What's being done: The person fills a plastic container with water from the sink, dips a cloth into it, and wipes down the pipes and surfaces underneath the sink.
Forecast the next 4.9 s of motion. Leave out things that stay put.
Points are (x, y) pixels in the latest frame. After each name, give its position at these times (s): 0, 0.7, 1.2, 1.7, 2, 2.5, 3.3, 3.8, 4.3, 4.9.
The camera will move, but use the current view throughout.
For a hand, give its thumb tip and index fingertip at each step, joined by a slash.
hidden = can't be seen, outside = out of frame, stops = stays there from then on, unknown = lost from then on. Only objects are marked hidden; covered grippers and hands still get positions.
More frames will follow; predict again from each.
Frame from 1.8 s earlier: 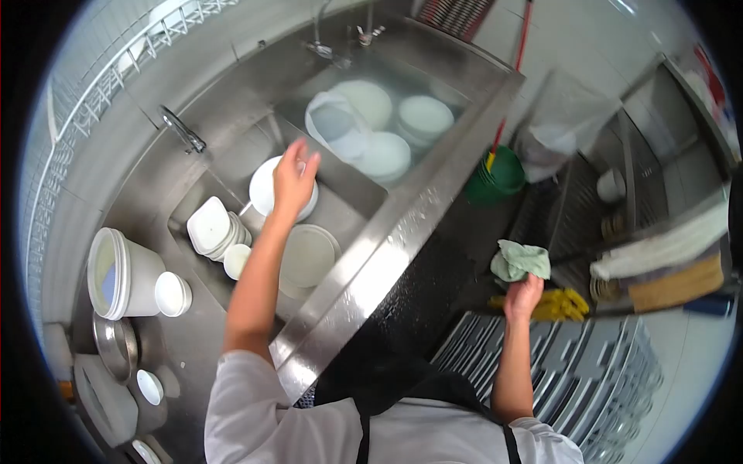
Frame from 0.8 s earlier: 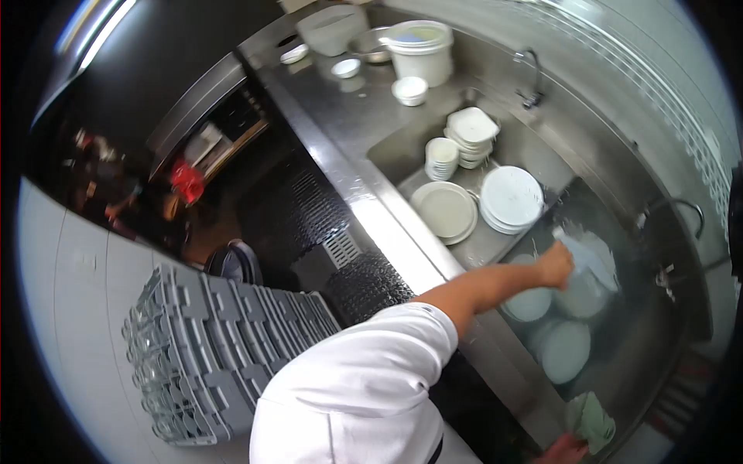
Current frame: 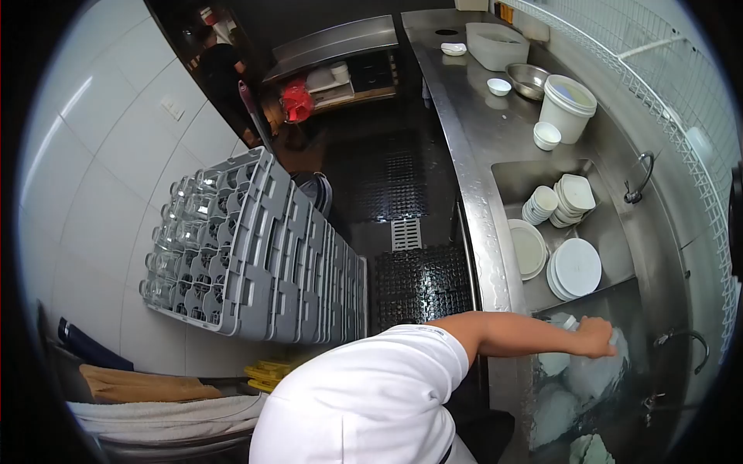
translucent plastic container: (596, 363) (521, 213) (407, 206) (405, 193) (406, 185) (390, 178) (401, 182) (417, 244) (421, 243) (423, 248)
light green cloth: (592, 450) (615, 287) (428, 189) (433, 176) (401, 143) (393, 147) (393, 178) (404, 238) (410, 238) (423, 239)
left hand: (610, 351)/(599, 345) (491, 207)/(484, 224) (380, 210)/(382, 213) (381, 204)/(384, 207) (382, 187)/(385, 195) (368, 181)/(371, 189) (377, 189)/(379, 195) (396, 248)/(396, 249) (400, 246)/(400, 246) (405, 250)/(405, 250)
right hand: outside/(601, 458) (631, 314)/(635, 279) (437, 185)/(441, 174) (439, 174)/(440, 164) (412, 139)/(401, 130) (397, 138)/(399, 141) (392, 182)/(394, 174) (405, 241)/(407, 234) (412, 239)/(412, 237) (420, 241)/(420, 239)

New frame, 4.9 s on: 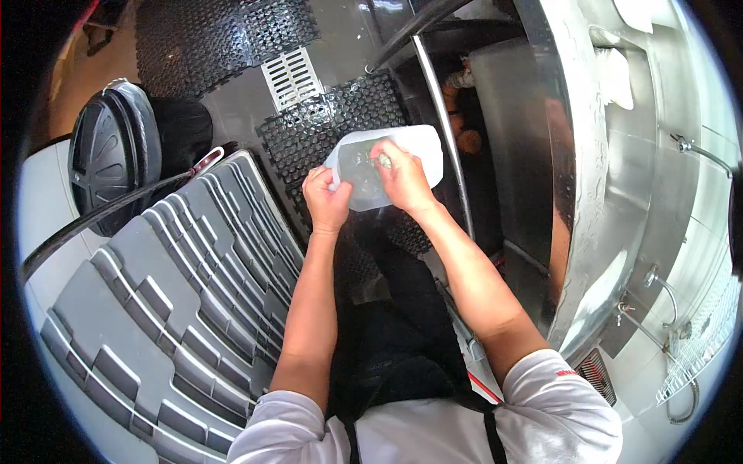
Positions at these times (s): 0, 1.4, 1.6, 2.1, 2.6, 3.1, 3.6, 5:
translucent plastic container: (381, 168) (364, 172) (358, 172) (352, 160) (357, 189) (365, 217) (355, 220) (361, 233)
light green cloth: (384, 158) (459, 160) (443, 162) (412, 80) (446, 167) (477, 287) (429, 133) (442, 163)
left hand: (345, 184)/(341, 181) (328, 193)/(327, 190) (323, 196)/(322, 193) (317, 188)/(319, 185) (324, 217)/(325, 211) (334, 246)/(335, 243) (324, 250)/(327, 250) (332, 262)/(333, 262)
right hand: (376, 162)/(378, 160) (456, 158)/(467, 157) (446, 165)/(459, 147) (410, 61)/(421, 63) (447, 163)/(460, 157) (471, 283)/(480, 281) (429, 124)/(444, 114) (449, 153)/(455, 146)

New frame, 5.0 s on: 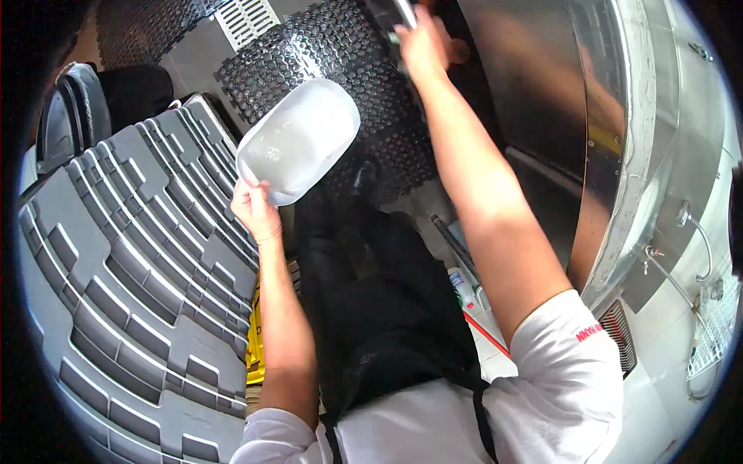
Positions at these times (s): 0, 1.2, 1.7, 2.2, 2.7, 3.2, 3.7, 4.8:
translucent plastic container: (298, 140) (272, 120) outside hidden hidden (303, 2) (344, 72) (313, 25)
light green cloth: (401, 41) (483, 262) (494, 319) (469, 272) (352, 91) outside (348, 81) (508, 112)
left hand: (262, 183)/(265, 183) (217, 212)/(229, 221) unknown
right hand: (407, 26)/(415, 18) (492, 267)/(491, 261) (472, 296)/(486, 295) (419, 280)/(429, 288) (350, 114)/(353, 141) outside (383, 125)/(381, 104) (522, 88)/(519, 117)

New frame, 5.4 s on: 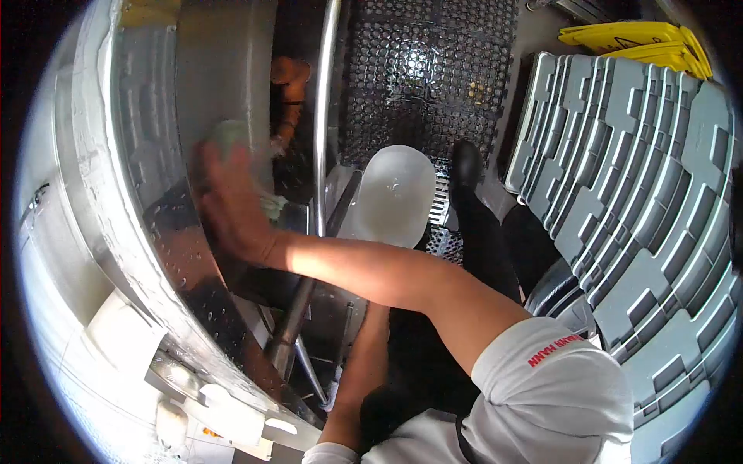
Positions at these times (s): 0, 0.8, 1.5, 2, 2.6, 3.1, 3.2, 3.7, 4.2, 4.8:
translucent plastic container: (395, 197) (384, 226) (391, 178) (379, 206) (375, 208) (381, 198) (382, 192) (386, 181) (376, 206) (381, 205)
light green cloth: (238, 157) (323, 171) (376, 177) (298, 187) (321, 165) (323, 164) (316, 172) (384, 177) (351, 192) (337, 153)
left hand: (383, 248)/(383, 238) (377, 262)/(382, 255) (380, 206)/(383, 200) (362, 226)/(365, 220) (362, 229)/(364, 224) (372, 220)/(373, 215) (375, 213)/(375, 208) (376, 197)/(377, 197) (362, 227)/(364, 223) (365, 224)/(365, 221)
right hand: (207, 179)/(213, 131) (342, 136)/(333, 149) (370, 170)/(371, 159) (296, 187)/(288, 186) (319, 165)/(314, 165) (324, 170)/(321, 169) (317, 176)/(318, 173) (387, 179)/(379, 174) (339, 190)/(330, 192) (320, 138)/(313, 136)

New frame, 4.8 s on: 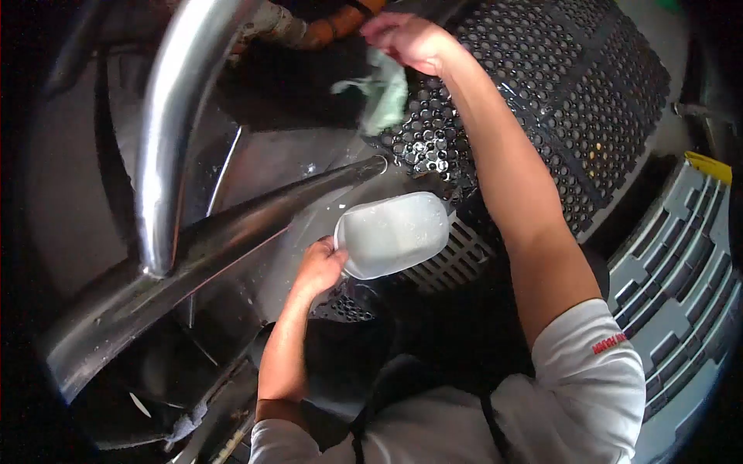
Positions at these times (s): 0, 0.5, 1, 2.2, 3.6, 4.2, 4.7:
translucent plastic container: (391, 234) (401, 220) (382, 225) (387, 231) (389, 226) (368, 243) (386, 222)
light green cloth: (381, 90) (438, 100) (250, 91) hidden (303, 93) (284, 93) (261, 95)
left hand: (346, 251)/(349, 245) (354, 228)/(362, 228) (344, 241)/(352, 237) (346, 253)/(354, 245) (350, 250)/(358, 242) (334, 274)/(341, 268) (351, 251)/(358, 244)
right hand: (370, 42)/(361, 34) (441, 106)/(448, 97) (258, 102)/(249, 85) (262, 91)/(252, 86) (311, 112)/(301, 107) (286, 86)/(283, 81) (272, 102)/(267, 106)

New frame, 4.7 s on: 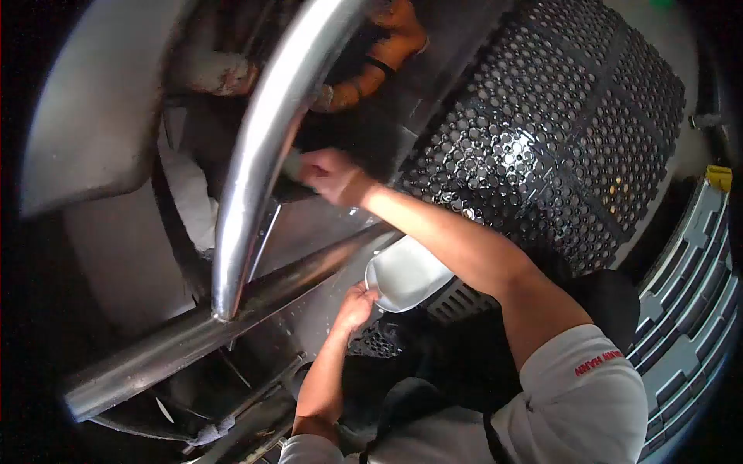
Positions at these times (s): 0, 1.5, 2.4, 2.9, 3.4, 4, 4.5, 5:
light green cloth: (294, 166) hidden hidden (341, 200) (377, 163) (367, 166) (338, 147) (261, 57)
right hand: (303, 173)/(300, 175) (216, 165)/(213, 154) (310, 204)/(299, 182) (345, 212)/(325, 201) (369, 178)/(360, 174) (361, 182)/(360, 175) (339, 157)/(334, 156) (260, 95)/(252, 72)

